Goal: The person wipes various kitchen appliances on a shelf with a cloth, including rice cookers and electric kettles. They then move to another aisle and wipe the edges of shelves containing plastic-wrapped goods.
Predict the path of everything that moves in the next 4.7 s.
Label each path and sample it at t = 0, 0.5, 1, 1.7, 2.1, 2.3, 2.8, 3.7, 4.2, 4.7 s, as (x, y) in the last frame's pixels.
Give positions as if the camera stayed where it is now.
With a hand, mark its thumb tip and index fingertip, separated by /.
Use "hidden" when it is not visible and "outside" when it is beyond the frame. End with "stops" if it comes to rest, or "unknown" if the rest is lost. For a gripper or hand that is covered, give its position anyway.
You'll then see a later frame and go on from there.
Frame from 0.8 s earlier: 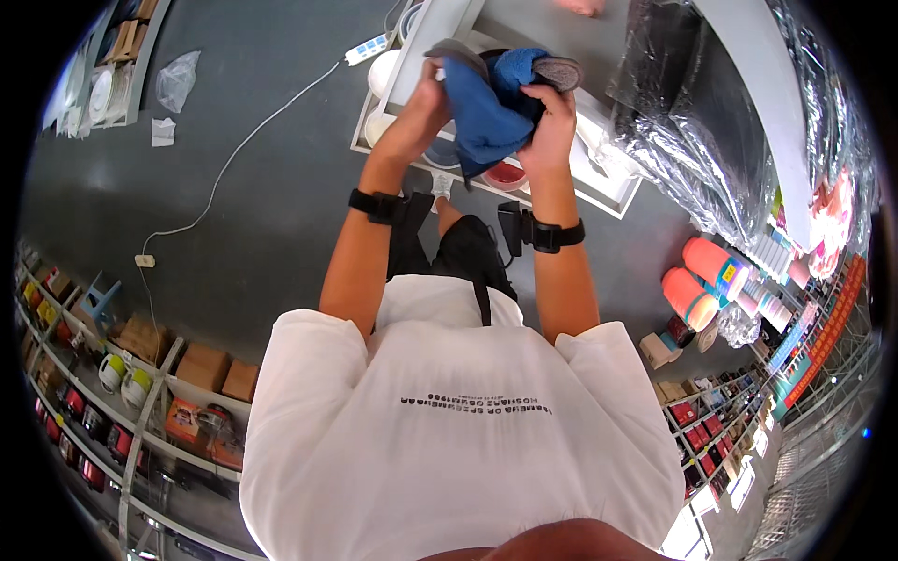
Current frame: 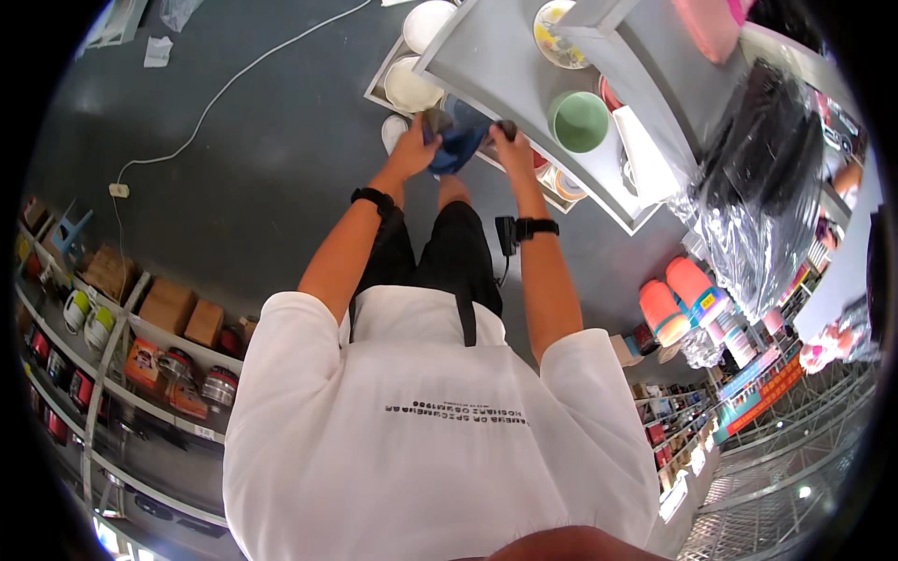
blue and gray cleaning cloth: (459, 136) (478, 132) (455, 103) (453, 108) (433, 94) (499, 138) (438, 81) (450, 92) (508, 251) (531, 268)
left hand: (443, 142)/(427, 112) (469, 108)/(462, 115) (438, 92)/(442, 95) (438, 93)/(432, 89) (409, 75)/(407, 68) (482, 118)/(479, 119) (435, 92)/(438, 69) (425, 102)/(426, 88) (490, 254)/(504, 240) (388, 143)/(386, 133)
right hand: (489, 129)/(499, 129) (472, 53)/(476, 53) (458, 43)/(457, 35) (468, 110)/(463, 91) (451, 95)/(449, 79) (508, 145)/(517, 126) (410, 105)/(426, 87) (422, 112)/(436, 95) (515, 242)/(505, 233) (530, 258)/(529, 254)

